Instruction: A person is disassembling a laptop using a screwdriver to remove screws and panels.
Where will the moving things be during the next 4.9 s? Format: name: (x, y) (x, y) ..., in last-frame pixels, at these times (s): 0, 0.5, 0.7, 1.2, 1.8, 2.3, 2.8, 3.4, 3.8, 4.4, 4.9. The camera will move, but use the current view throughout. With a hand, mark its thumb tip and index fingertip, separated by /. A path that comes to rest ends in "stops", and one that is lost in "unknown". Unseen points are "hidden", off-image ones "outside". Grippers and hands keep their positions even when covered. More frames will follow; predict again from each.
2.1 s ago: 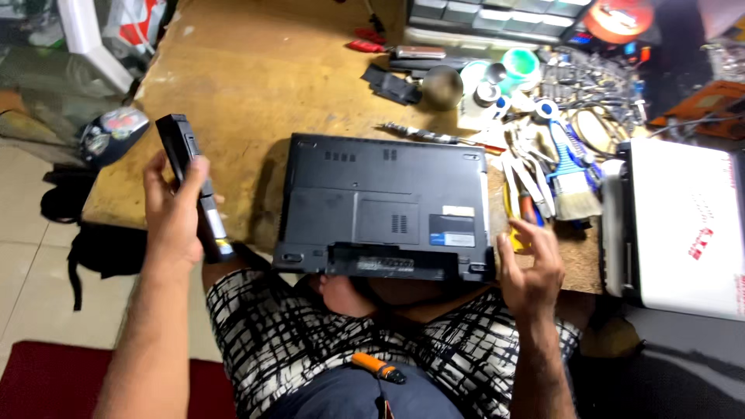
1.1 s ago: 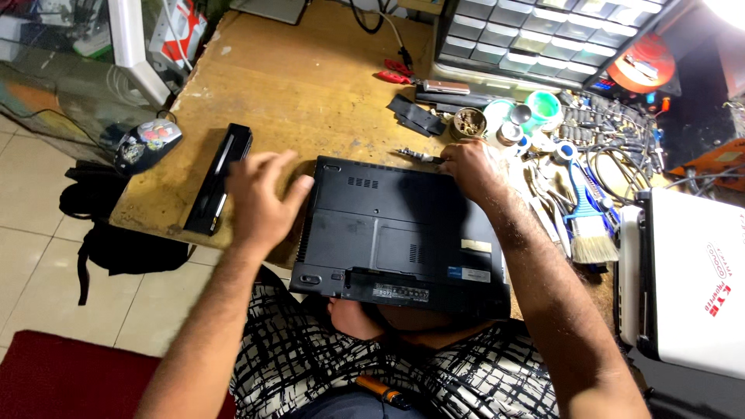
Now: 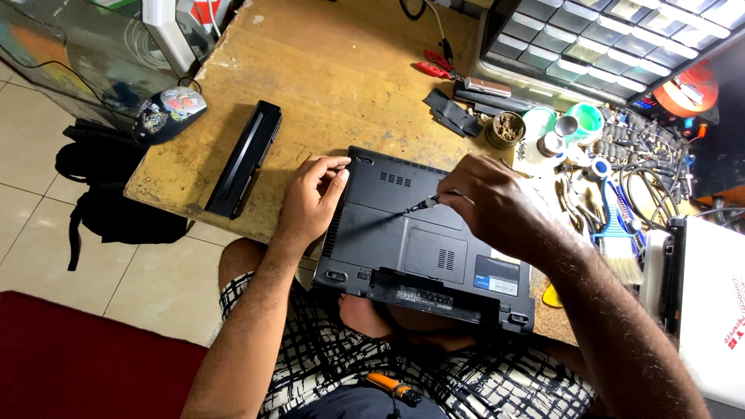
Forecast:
black and silver screwdriver: (440, 199) (440, 204) (442, 199) (441, 205) (432, 201) (438, 199) (437, 192) (434, 185) (436, 183) (453, 179) (447, 185)
left hand: (347, 172)/(349, 163) (346, 172)/(350, 163) (345, 173)/(350, 163) (345, 173)/(350, 165) (345, 176)/(351, 169) (344, 175)/(350, 168) (347, 177)/(351, 169) (401, 206)/(408, 200) (404, 215)/(407, 206) (401, 205)/(410, 206) (396, 210)/(406, 209)
right hand: (437, 199)/(442, 198) (432, 213)/(435, 207) (435, 198)/(446, 197) (441, 207)/(445, 204) (432, 201)/(433, 199) (428, 201)/(421, 185) (447, 206)/(426, 201) (433, 199)/(424, 187) (431, 201)/(433, 189) (445, 189)/(448, 189) (442, 199)/(444, 195)

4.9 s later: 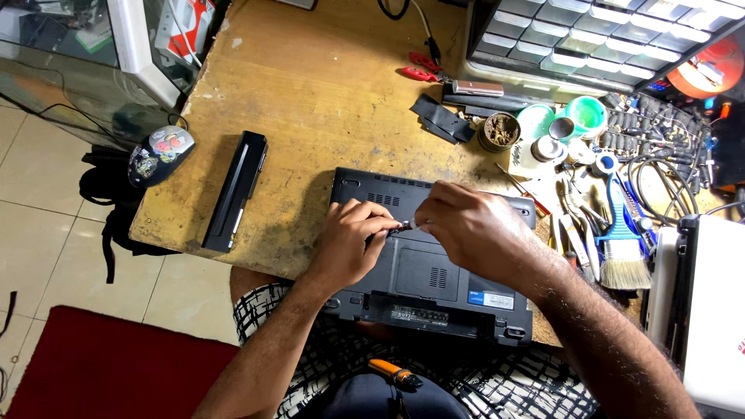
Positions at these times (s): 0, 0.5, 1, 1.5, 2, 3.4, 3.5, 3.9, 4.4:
black laptop battery: (235, 191) (235, 191) (235, 191) (235, 191) (236, 188) (195, 171) (194, 168) (195, 176) (195, 176)
black and silver screwdriver: (420, 223) (405, 220) (411, 220) (465, 173) (411, 197) (318, 182) (318, 176) (395, 149) (380, 156)
vented laptop access panel: (399, 206) (399, 206) (399, 206) (399, 206) (393, 214) (278, 144) (280, 145) (280, 145) (287, 148)
left hand: (384, 233)/(394, 232) (387, 232)/(393, 231) (392, 234)/(394, 230) (302, 209)/(293, 213) (250, 202)/(242, 178) (214, 190)/(209, 176) (207, 186)/(204, 173) (290, 180)/(287, 172) (308, 172)/(301, 177)
right hand: (422, 229)/(425, 224) (420, 223)/(399, 219) (410, 231)/(408, 218) (439, 175)/(436, 180) (389, 190)/(409, 179) (320, 188)/(285, 178) (309, 190)/(287, 174) (374, 156)/(379, 151) (364, 166)/(366, 156)

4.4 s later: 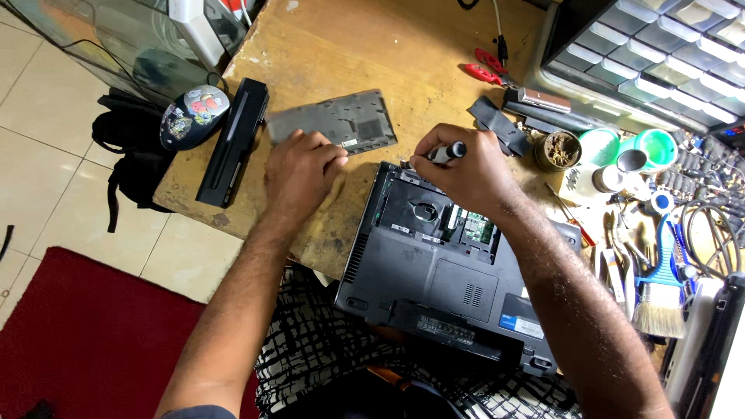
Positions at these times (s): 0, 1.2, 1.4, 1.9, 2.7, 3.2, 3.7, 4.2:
black and silver screwdriver: (435, 156) (404, 152) (404, 149) (410, 152) (433, 150) (447, 163) (443, 165) (449, 165)
left hand: (348, 157)/(340, 162) (414, 179)/(393, 151) (389, 183)/(385, 156) (388, 180)/(388, 162) (388, 162)/(387, 164) (298, 184)/(295, 191) (312, 201)/(312, 195) (312, 198)/(316, 194)
right hand: (417, 164)/(421, 154) (402, 170)/(399, 137) (414, 164)/(399, 139) (403, 156)/(409, 145) (437, 145)/(438, 143) (453, 160)/(451, 163) (446, 162)/(444, 163) (454, 162)/(453, 163)

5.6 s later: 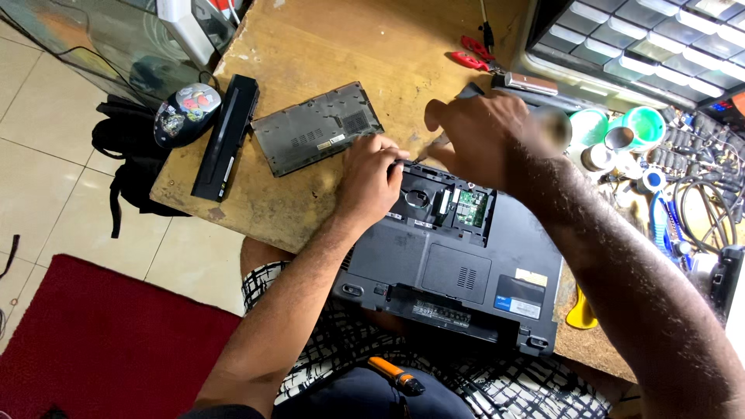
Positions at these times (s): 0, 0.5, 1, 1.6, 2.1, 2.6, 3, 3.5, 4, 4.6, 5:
black and silver screwdriver: (434, 145) (431, 149) (470, 149) (476, 160) (483, 164) (464, 158) (468, 158) stops
left hand: (401, 165)/(405, 159) (408, 170)/(411, 164) (416, 162)/(412, 161) (321, 179)/(314, 178) (316, 188)/(318, 183) (314, 182)/(318, 180) (325, 181)/(332, 175) (309, 206)/(299, 195) (300, 187)/(306, 179) (437, 176)/(445, 171) (438, 178)/(442, 173)
right hand: (443, 144)/(434, 128) (435, 152)/(420, 133) (471, 149)/(474, 146) (478, 154)/(481, 155) (488, 153)/(493, 165) (458, 151)/(462, 152) (467, 172)/(465, 142) (474, 156)/(465, 140) (474, 158)/(459, 141) (468, 171)/(465, 141) (478, 163)/(461, 144)

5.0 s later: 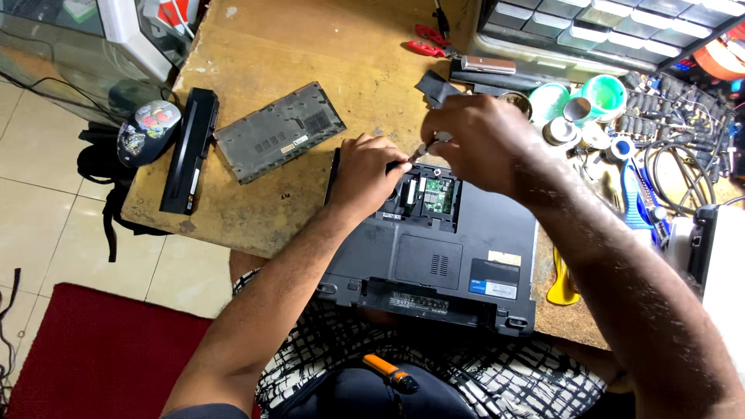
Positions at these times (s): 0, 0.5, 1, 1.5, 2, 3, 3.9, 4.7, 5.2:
black and silver screwdriver: (425, 148) (464, 155) (464, 159) (459, 160) (461, 158) (461, 158) (494, 161) (475, 160) (479, 157)
left hand: (405, 166)/(408, 162) (404, 148)/(393, 155) (403, 142)/(391, 153) (282, 198)/(275, 182) (270, 191)/(277, 176) (411, 172)/(417, 166) (291, 148)/(288, 168) (288, 182)/(284, 178) (292, 185)/(286, 179)
right hand: (435, 147)/(416, 130) (466, 148)/(465, 154) (463, 167)/(465, 162) (457, 150)/(464, 151) (469, 149)/(465, 150) (471, 159)/(466, 155) (487, 163)/(490, 161) (485, 152)/(475, 160) (494, 154)/(473, 155)

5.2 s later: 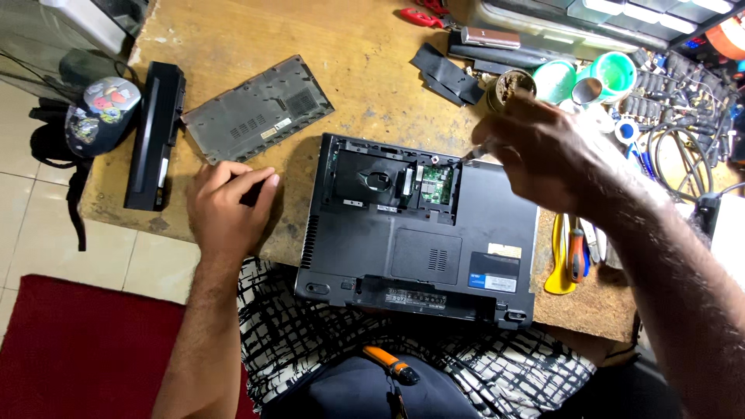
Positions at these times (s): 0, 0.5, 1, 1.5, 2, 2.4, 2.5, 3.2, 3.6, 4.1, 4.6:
black and silver screwdriver: (484, 148) (484, 147) (486, 150) (495, 150) (593, 173) (587, 187) (587, 187) (561, 182) (561, 186) (572, 186) (575, 185)
left hand: (275, 177)/(269, 169) (272, 175)/(267, 171) (254, 172)/(266, 170) (395, 174)/(390, 162) (460, 174)/(448, 168) (263, 160)/(262, 174) (255, 167)/(247, 174) (272, 184)/(268, 175) (252, 178)/(258, 163) (250, 177)/(257, 161) (259, 178)/(258, 162)
right hand: (500, 144)/(477, 145) (517, 142)/(472, 137) (514, 149)/(479, 134) (498, 145)/(491, 144) (577, 171)/(587, 170) (590, 181)/(594, 182) (591, 181)/(593, 188) (582, 177)/(545, 170) (569, 186)/(572, 175) (577, 188)/(577, 169) (579, 184)/(576, 178)

